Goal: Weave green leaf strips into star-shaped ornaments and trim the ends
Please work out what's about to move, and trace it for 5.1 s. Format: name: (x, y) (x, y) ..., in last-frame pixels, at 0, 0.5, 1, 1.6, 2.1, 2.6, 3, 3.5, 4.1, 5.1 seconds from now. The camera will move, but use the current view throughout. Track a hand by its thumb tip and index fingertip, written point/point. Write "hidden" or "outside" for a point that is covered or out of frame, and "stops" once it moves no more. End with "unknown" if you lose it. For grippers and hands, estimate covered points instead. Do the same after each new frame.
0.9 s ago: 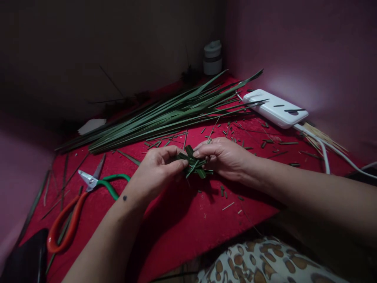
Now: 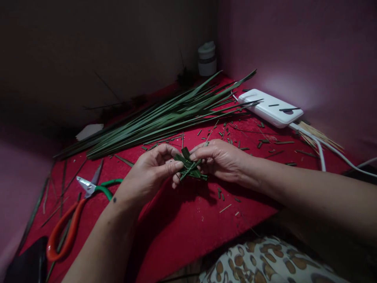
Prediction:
woven green leaf star ornament: (189, 166) (187, 168) (185, 166) (189, 156) (190, 159) (188, 162) (193, 151) (192, 157) (187, 159) (181, 164)
left hand: (185, 163)/(180, 157) (169, 185)/(166, 189) (174, 173)/(167, 182) (172, 168)/(171, 174) (179, 169)/(177, 174) (184, 171)/(176, 181) (170, 175)/(167, 181) (185, 167)/(179, 177) (176, 159)/(173, 168) (182, 156)/(181, 161)
right hand: (193, 160)/(191, 160) (191, 159)/(193, 158) (192, 160)/(191, 157) (189, 150)/(194, 152) (188, 156)/(191, 160) (185, 162)/(186, 166) (192, 148)/(198, 152) (187, 157)/(190, 161) (186, 158)/(184, 156) (184, 164)/(185, 156)

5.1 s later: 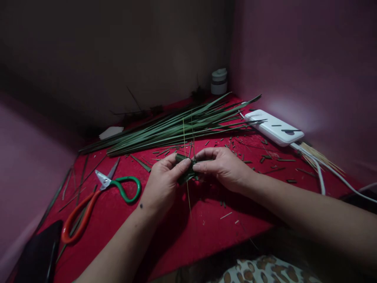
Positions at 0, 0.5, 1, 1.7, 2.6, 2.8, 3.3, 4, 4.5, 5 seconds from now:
woven green leaf star ornament: (190, 167) (191, 167) (192, 165) (195, 174) (197, 176) (198, 170) (195, 178) (197, 181) (199, 179) (198, 176)
left hand: (192, 160)/(191, 165) (193, 161)/(193, 161) (191, 160)/(190, 160) (182, 157)/(180, 162) (169, 151)/(167, 152) (154, 148)/(151, 149) (160, 153)/(154, 141) (192, 173)/(191, 175) (197, 173)/(193, 173) (192, 171)/(191, 171)
right hand: (193, 167)/(194, 161) (195, 162)/(195, 155) (192, 164)/(193, 161) (192, 173)/(197, 173) (193, 176)/(196, 175) (194, 170)/(195, 166) (191, 174)/(194, 173) (192, 180)/(194, 175) (197, 176)/(197, 173) (196, 174)/(196, 172)

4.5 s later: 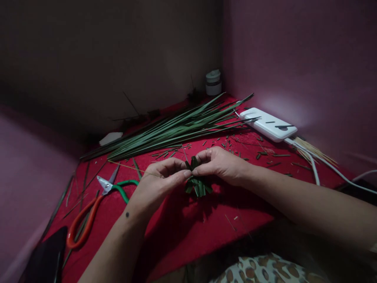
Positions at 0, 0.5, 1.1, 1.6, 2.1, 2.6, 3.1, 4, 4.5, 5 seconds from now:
left hand: (194, 172)/(190, 173) (189, 171)/(189, 171) (191, 171)/(190, 170) (190, 168)/(188, 169) (194, 166)/(191, 171) (192, 168)/(189, 167) (193, 168)/(192, 167) (195, 166)/(191, 166) (191, 165)/(188, 168) (191, 166)/(182, 157)
right hand: (194, 176)/(194, 173) (194, 174)/(194, 171) (194, 168)/(197, 172) (195, 170)/(196, 172) (196, 171)/(200, 172) (194, 169)/(197, 169) (196, 172)/(199, 171) (196, 165)/(198, 167) (194, 172)/(195, 167) (195, 172)/(196, 171)

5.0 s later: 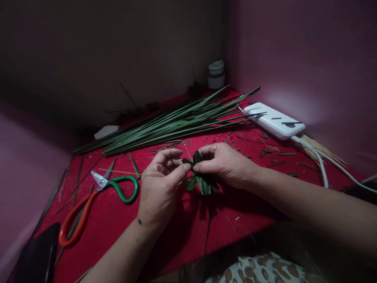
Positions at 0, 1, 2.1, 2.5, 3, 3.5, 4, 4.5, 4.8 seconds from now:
woven green leaf star ornament: (200, 174) (207, 161) (203, 169) (202, 171) (202, 171) (201, 171) (204, 171) (203, 175) (203, 178)
left hand: (191, 164)/(182, 153) (165, 151)/(165, 146) (163, 176)/(180, 160) (169, 181)/(182, 170) (171, 183)/(180, 175) (174, 182)/(184, 175) (180, 174)/(189, 173) (182, 174)/(191, 178) (182, 177)/(186, 185)
right hand: (195, 170)/(196, 168) (200, 156)/(205, 152) (199, 165)/(201, 161) (199, 166)/(201, 162) (199, 167)/(202, 163) (200, 167)/(201, 166) (196, 167)/(199, 163) (197, 170)/(195, 165) (196, 176)/(194, 170)

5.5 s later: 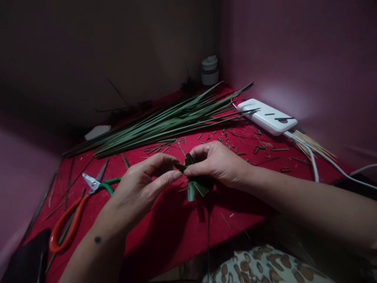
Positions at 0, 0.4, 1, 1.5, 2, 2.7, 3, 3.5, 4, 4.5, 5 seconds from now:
left hand: (182, 173)/(182, 169) (181, 170)/(180, 171) (178, 173)/(175, 180) (177, 173)/(177, 179) (177, 176)/(178, 184) (179, 174)/(179, 178) (179, 173)/(180, 176) (178, 170)/(177, 175) (176, 173)/(175, 181) (178, 178)/(174, 184) (179, 170)/(179, 158)
right hand: (187, 174)/(190, 170) (191, 170)/(186, 168) (192, 167)/(189, 166) (192, 170)/(191, 167) (193, 169)/(191, 166) (195, 167)/(190, 168) (194, 167)/(190, 166) (195, 168)/(194, 168) (191, 171)/(190, 172) (192, 178)/(194, 178) (190, 174)/(188, 172)

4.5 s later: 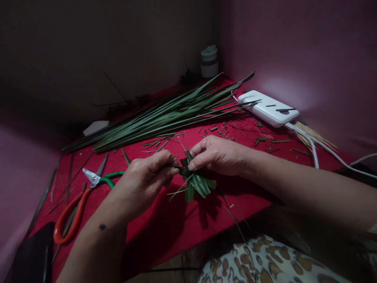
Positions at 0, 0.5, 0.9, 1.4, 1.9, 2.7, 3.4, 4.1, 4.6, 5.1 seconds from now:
woven green leaf star ornament: (194, 175) (193, 171) (192, 165) (193, 164) (192, 172) (188, 169) (173, 153) (183, 151) (169, 150) (175, 152)
left hand: (177, 170)/(173, 176) (178, 162)/(178, 150) (175, 165)/(170, 174) (175, 167)/(172, 173) (185, 161)/(183, 156) (180, 161)/(177, 160) (166, 135)/(163, 146) (178, 141)/(172, 141) (164, 140)/(163, 134) (170, 142)/(166, 134)
right hand: (192, 169)/(193, 170) (190, 166)/(187, 164) (188, 161)/(187, 157) (186, 161)/(187, 158) (186, 167)/(187, 166) (186, 160)/(186, 159) (178, 146)/(170, 150) (184, 145)/(179, 146) (168, 145)/(166, 143) (176, 147)/(175, 148)

